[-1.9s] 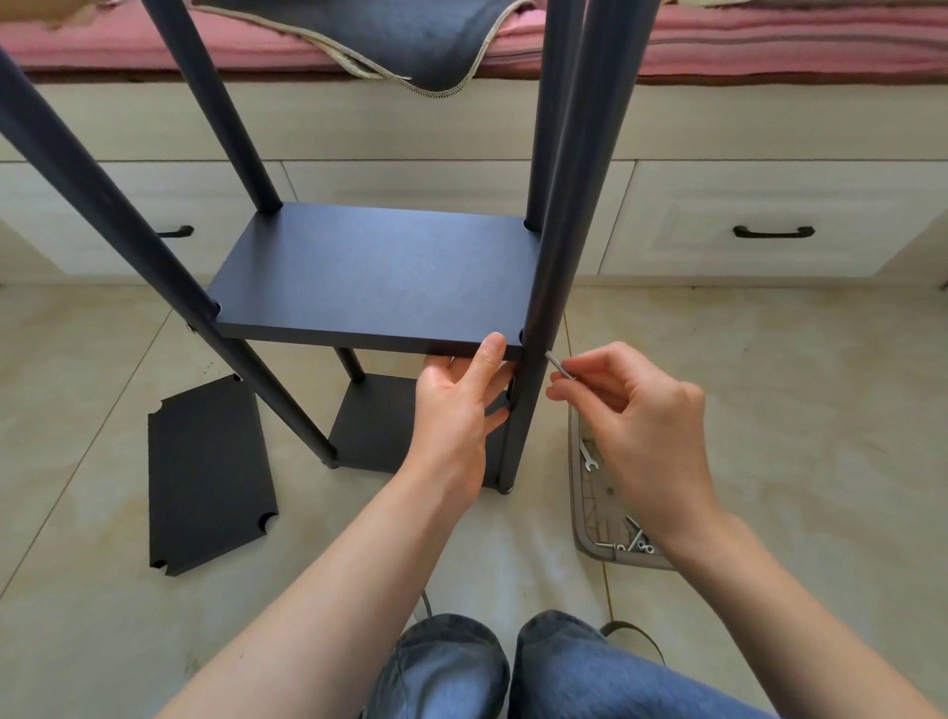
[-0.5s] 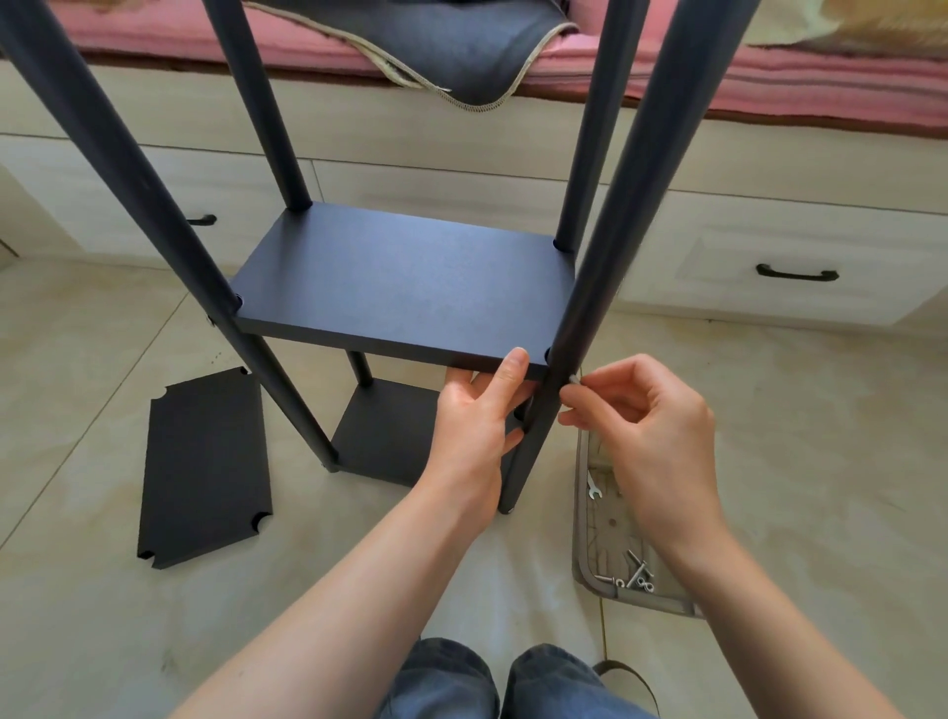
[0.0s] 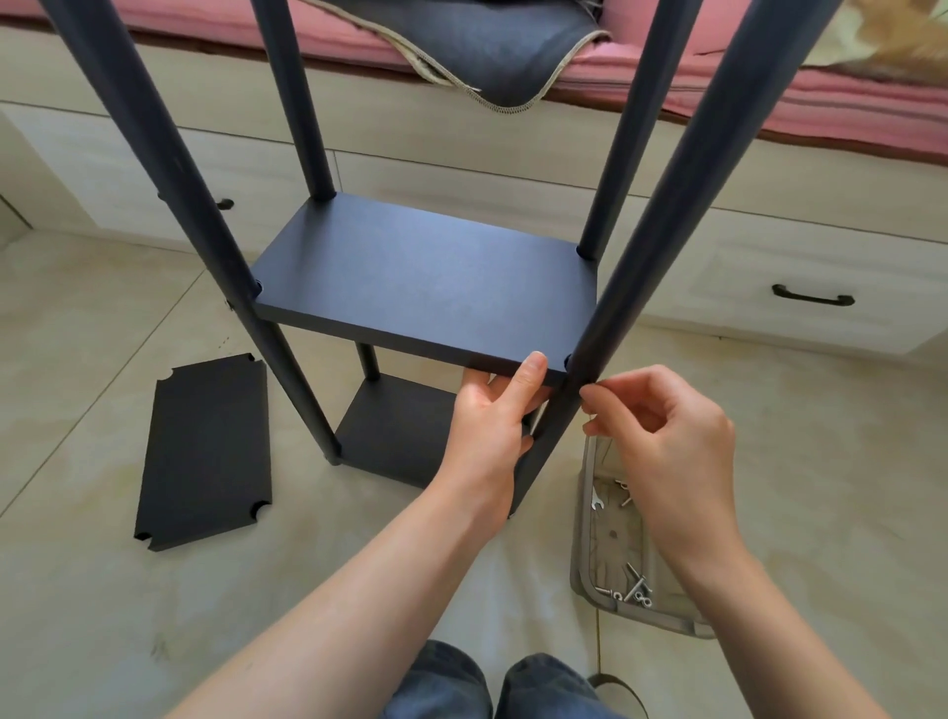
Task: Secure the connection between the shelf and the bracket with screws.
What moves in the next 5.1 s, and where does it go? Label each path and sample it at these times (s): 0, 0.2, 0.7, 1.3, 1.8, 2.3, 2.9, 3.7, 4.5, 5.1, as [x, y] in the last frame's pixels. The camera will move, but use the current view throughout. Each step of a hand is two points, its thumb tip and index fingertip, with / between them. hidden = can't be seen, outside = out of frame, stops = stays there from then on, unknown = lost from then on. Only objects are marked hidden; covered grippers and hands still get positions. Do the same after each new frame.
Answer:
left hand: [539, 354]/[531, 348] [538, 353]/[529, 346] [540, 349]/[532, 349] [541, 347]/[536, 340] [540, 344]/[534, 341] [540, 346]/[536, 342] [541, 349]/[533, 352] [536, 368]/[525, 359] [508, 372]/[557, 326] [582, 404]/[565, 356]
right hand: [587, 388]/[598, 398] [580, 387]/[595, 396] [580, 400]/[601, 399] [591, 386]/[607, 393] [596, 391]/[604, 390] [591, 384]/[602, 393] [588, 382]/[599, 398] [579, 384]/[599, 351] [578, 381]/[584, 341] [625, 386]/[617, 358]

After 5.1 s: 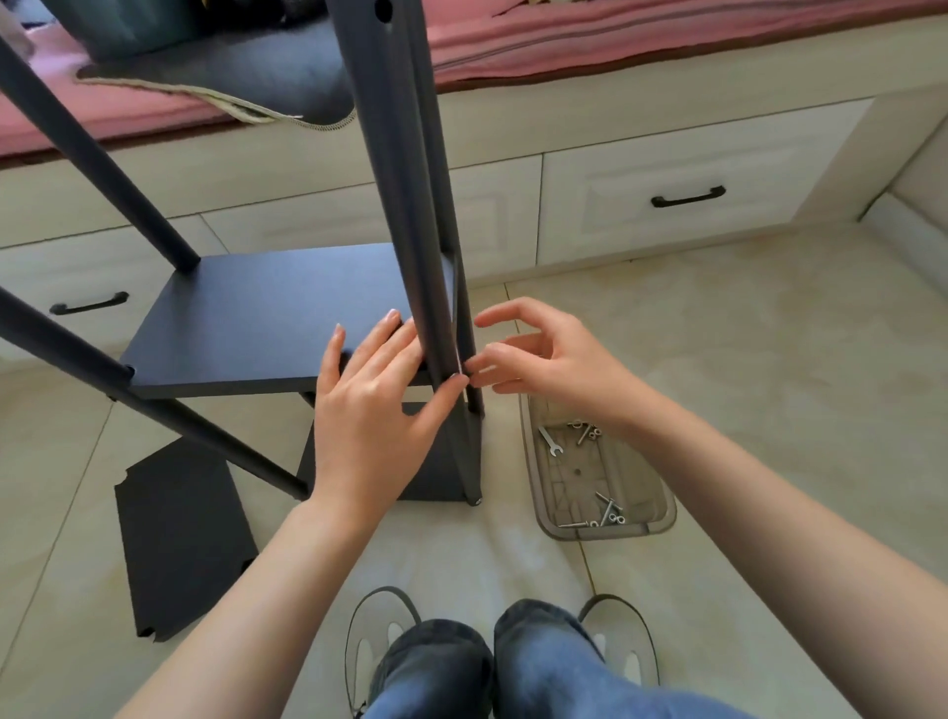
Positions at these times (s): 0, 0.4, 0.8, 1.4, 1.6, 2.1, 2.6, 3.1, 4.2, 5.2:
black metal shelf rack: [293, 319] [302, 320] [311, 318] [310, 318] [309, 318] [304, 319] [275, 323] [152, 324] outside outside
left hand: [454, 376]/[434, 338] [451, 369]/[430, 344] [450, 367]/[431, 352] [451, 369]/[431, 351] [451, 367]/[432, 349] [464, 359]/[460, 322] [441, 367]/[434, 333] [306, 371]/[307, 327] outside outside
right hand: [484, 347]/[474, 325] [592, 479]/[586, 477] [600, 520]/[593, 507] [606, 505]/[593, 500] [608, 496]/[593, 496] [550, 456]/[555, 458] [505, 407]/[504, 416] [389, 359]/[386, 378] [188, 426]/[183, 437] [110, 563]/[97, 570]

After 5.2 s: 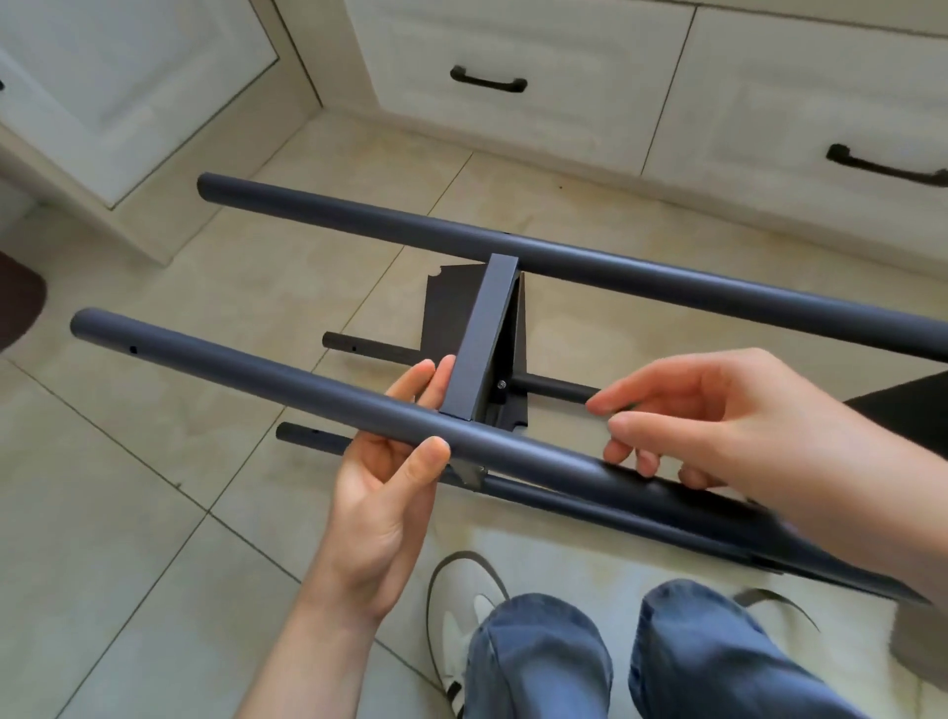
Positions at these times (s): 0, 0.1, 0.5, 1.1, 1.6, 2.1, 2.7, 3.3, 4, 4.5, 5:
black metal shelf rack: [481, 363] [481, 365] [478, 367] [452, 408] [452, 403] [455, 402] [456, 400] [458, 398] stops
left hand: [450, 434]/[438, 368] [447, 443]/[436, 397] [448, 462]/[430, 426] [411, 518]/[405, 478] [415, 520]/[401, 478] [418, 519]/[405, 476] [415, 514]/[402, 477] stops
right hand: [603, 423]/[590, 422] [573, 418]/[566, 422] [483, 420]/[475, 428] [430, 487]/[439, 489] [433, 482]/[433, 484] [435, 478]/[430, 490] [435, 471]/[432, 490] [438, 475]/[424, 482] [438, 473]/[425, 478] [440, 474]/[426, 477] [440, 473]/[433, 483]

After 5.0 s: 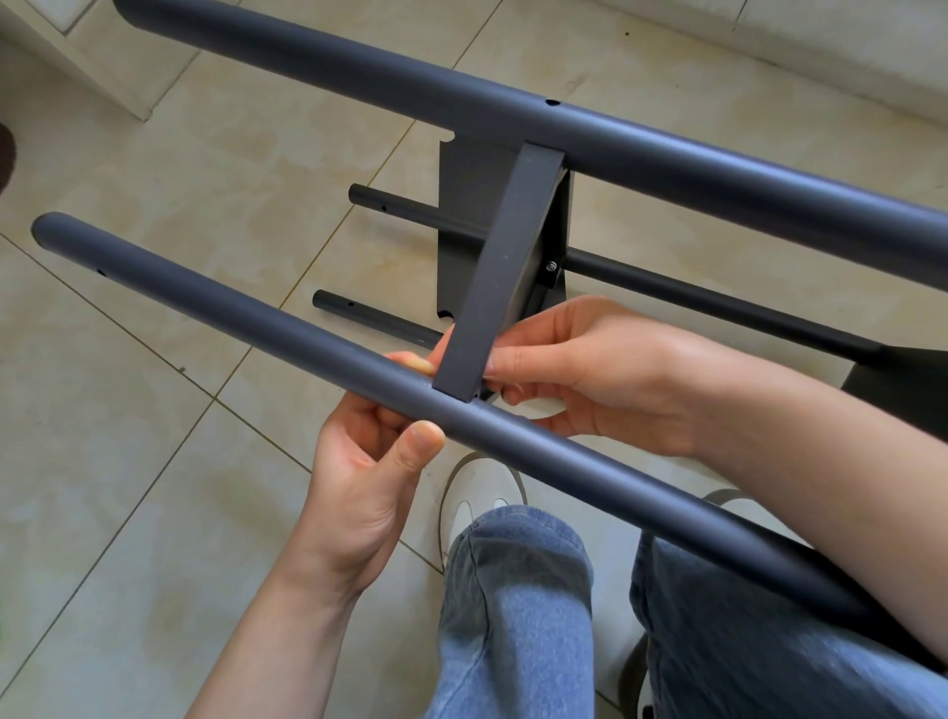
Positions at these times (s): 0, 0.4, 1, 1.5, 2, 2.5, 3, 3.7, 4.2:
left hand: [446, 412]/[427, 371] [445, 411]/[426, 369] [451, 415]/[429, 371] [447, 417]/[427, 371] [452, 413]/[430, 370] [457, 411]/[435, 365] [457, 419]/[438, 366] [460, 413]/[445, 356] [460, 413]/[445, 355]

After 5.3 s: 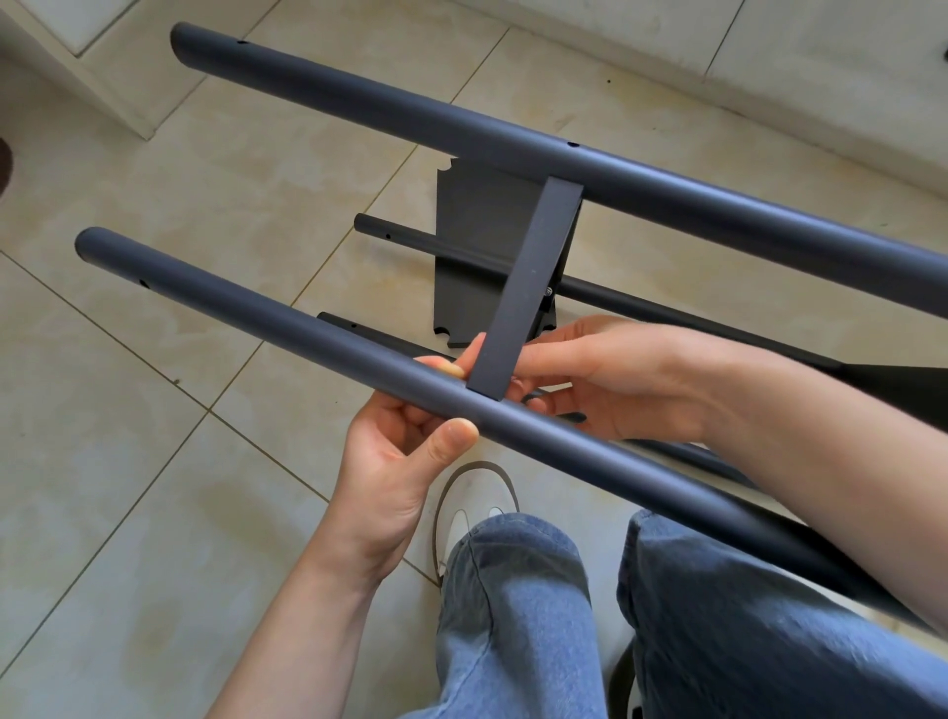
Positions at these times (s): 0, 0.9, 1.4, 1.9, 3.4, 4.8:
black metal shelf rack: [526, 292] [526, 293] [530, 293] [532, 291] [531, 291] [546, 329]
left hand: [475, 407]/[458, 362] [478, 412]/[459, 362] [476, 410]/[461, 358] [484, 411]/[467, 358] [486, 404]/[478, 360] [471, 423]/[471, 374]
right hand: [487, 374]/[470, 393] [480, 379]/[470, 390] [512, 385]/[480, 391] [495, 383]/[479, 388] [493, 378]/[481, 391] [734, 240]/[732, 171]

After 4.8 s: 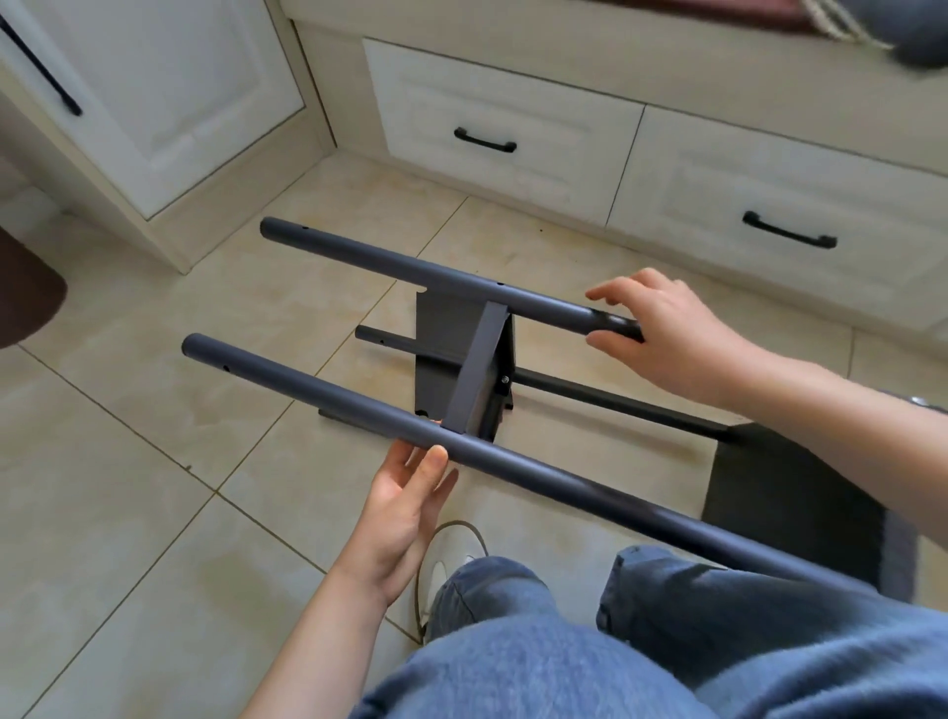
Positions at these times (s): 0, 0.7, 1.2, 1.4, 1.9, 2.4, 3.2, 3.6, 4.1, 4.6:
black metal shelf rack: [481, 383] [533, 332] [716, 185] [798, 183] [887, 222] [819, 215] [849, 237] [833, 243] [852, 246] [850, 250]
silver screw: hidden [470, 407] [589, 300] hidden hidden hidden hidden hidden hidden hidden
left hand: [442, 455]/[442, 426] [465, 374]/[461, 367] [634, 256]/[616, 238] [690, 274]/[697, 241] [717, 304]/[763, 256] [643, 279]/[694, 187] [706, 370]/[751, 336] [901, 385]/[852, 323] [909, 368]/[861, 308] [913, 367]/[859, 315]
right hand: [591, 333]/[588, 295] [653, 275]/[649, 266] [839, 270]/[844, 244] [867, 336]/[875, 304] [820, 425]/[855, 406] [743, 411]/[775, 403] [883, 488]/[866, 469] [947, 593]/[939, 579] [916, 624]/[895, 612] [889, 608]/[875, 603]

